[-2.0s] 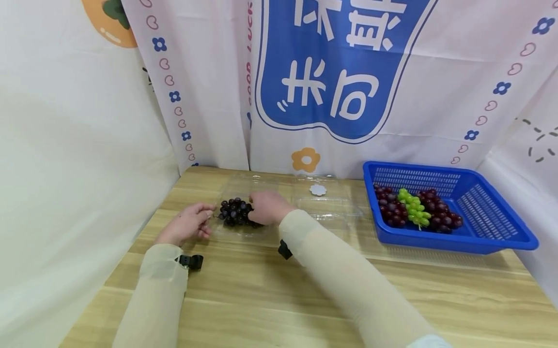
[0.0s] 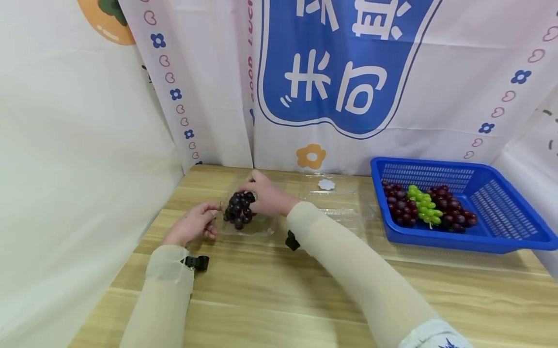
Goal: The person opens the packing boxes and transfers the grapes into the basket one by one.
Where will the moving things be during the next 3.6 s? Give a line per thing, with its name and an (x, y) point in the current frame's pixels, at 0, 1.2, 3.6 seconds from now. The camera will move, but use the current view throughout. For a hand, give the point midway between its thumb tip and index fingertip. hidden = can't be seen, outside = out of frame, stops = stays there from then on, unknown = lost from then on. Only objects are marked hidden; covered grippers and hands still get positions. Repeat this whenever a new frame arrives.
bunch of black grapes: (240, 209) (364, 147) (487, 217)
right hand: (237, 200) (353, 117) unknown

